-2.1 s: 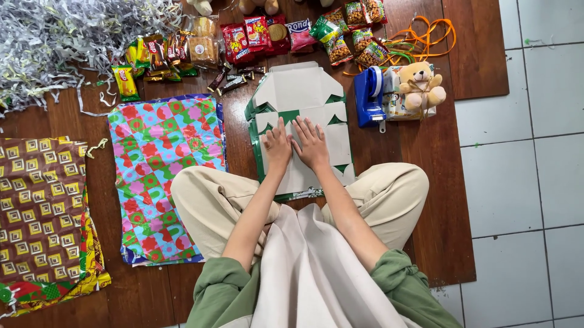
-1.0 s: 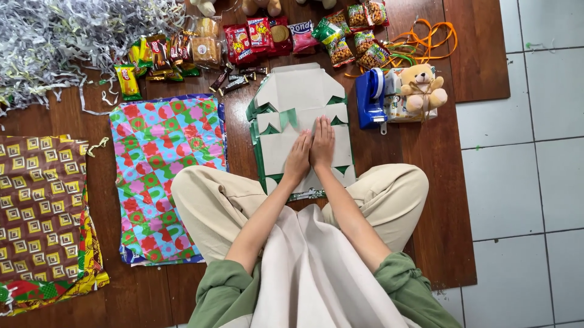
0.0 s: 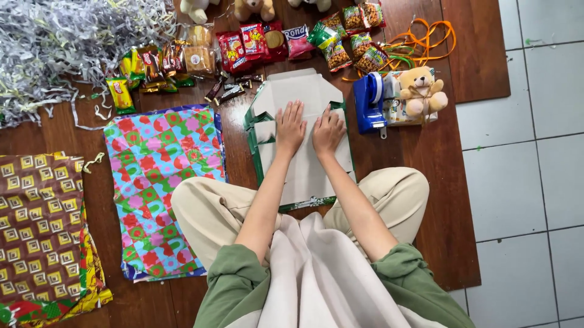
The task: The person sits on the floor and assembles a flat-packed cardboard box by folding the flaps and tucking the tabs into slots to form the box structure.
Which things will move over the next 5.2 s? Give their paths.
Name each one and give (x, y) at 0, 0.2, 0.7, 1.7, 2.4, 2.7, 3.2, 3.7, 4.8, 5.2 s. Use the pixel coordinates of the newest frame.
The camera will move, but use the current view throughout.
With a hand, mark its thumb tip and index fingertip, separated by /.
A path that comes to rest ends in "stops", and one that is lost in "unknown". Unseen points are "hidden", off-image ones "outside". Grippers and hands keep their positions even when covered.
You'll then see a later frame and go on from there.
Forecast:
right hand: (318, 117)/(327, 104) (314, 117)/(322, 104) (313, 119)/(317, 106) (323, 102)/(321, 101) (313, 88)/(313, 74) (323, 98)/(315, 86) (317, 106)/(317, 91) (322, 119)/(317, 97) (310, 114)/(312, 96) (306, 97)/(308, 81)

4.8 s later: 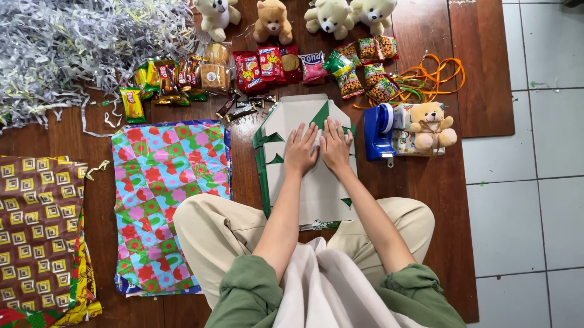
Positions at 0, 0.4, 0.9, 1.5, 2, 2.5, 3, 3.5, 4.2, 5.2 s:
left hand: (320, 146)/(319, 126) (320, 145)/(317, 124) (319, 145)/(317, 124) (318, 147)/(313, 124) (320, 147)/(313, 122) (319, 147)/(313, 123) (320, 147)/(313, 123) (320, 146)/(312, 123) (318, 146)/(310, 122) (280, 132)/(265, 124)
right hand: (320, 136)/(324, 120) (318, 119)/(320, 105) (317, 119)/(321, 102) (319, 127)/(320, 112) (323, 126)/(321, 108) (326, 147)/(323, 132) (327, 152)/(324, 136) (320, 124)/(321, 110) (313, 124)/(314, 109) (313, 133)/(323, 118)

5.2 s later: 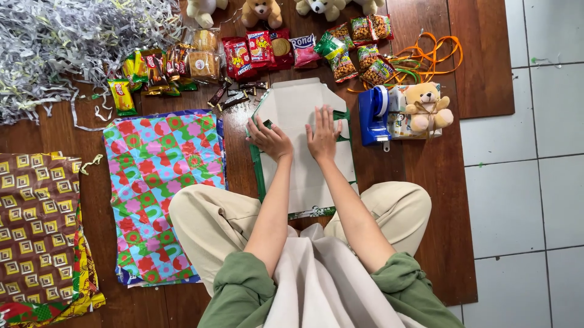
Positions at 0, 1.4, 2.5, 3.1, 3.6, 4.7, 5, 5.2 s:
left hand: (272, 122)/(256, 115) (291, 139)/(280, 124) (284, 118)/(278, 110) (283, 121)/(276, 103) (280, 117)/(276, 103) (279, 117)/(272, 88) (277, 122)/(273, 89) (277, 127)/(273, 89)
right hand: (305, 122)/(316, 107) (298, 127)/(292, 111) stops

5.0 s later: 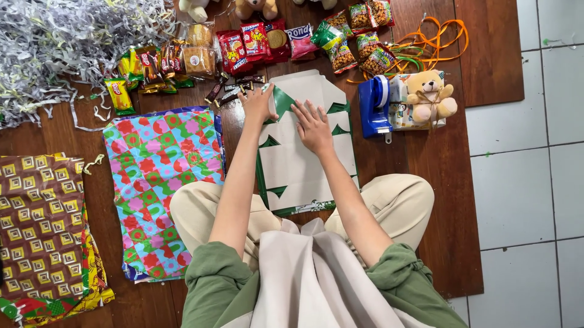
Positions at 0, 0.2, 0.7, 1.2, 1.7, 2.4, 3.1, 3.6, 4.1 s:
left hand: (277, 118)/(272, 83) (277, 122)/(272, 83) (269, 101)/(273, 86) (278, 125)/(271, 85) (319, 102)/(317, 88) (283, 101)/(278, 92) (301, 92)/(295, 73) (298, 88)/(294, 70) (296, 88)/(298, 70)
right hand: (297, 123)/(290, 103) (296, 122)/(290, 104) (295, 123)/(289, 104) (296, 125)/(294, 103) (307, 122)/(306, 104) (306, 121)/(305, 105) (307, 109)/(308, 103) (321, 89)/(320, 72) (317, 81)/(319, 69)

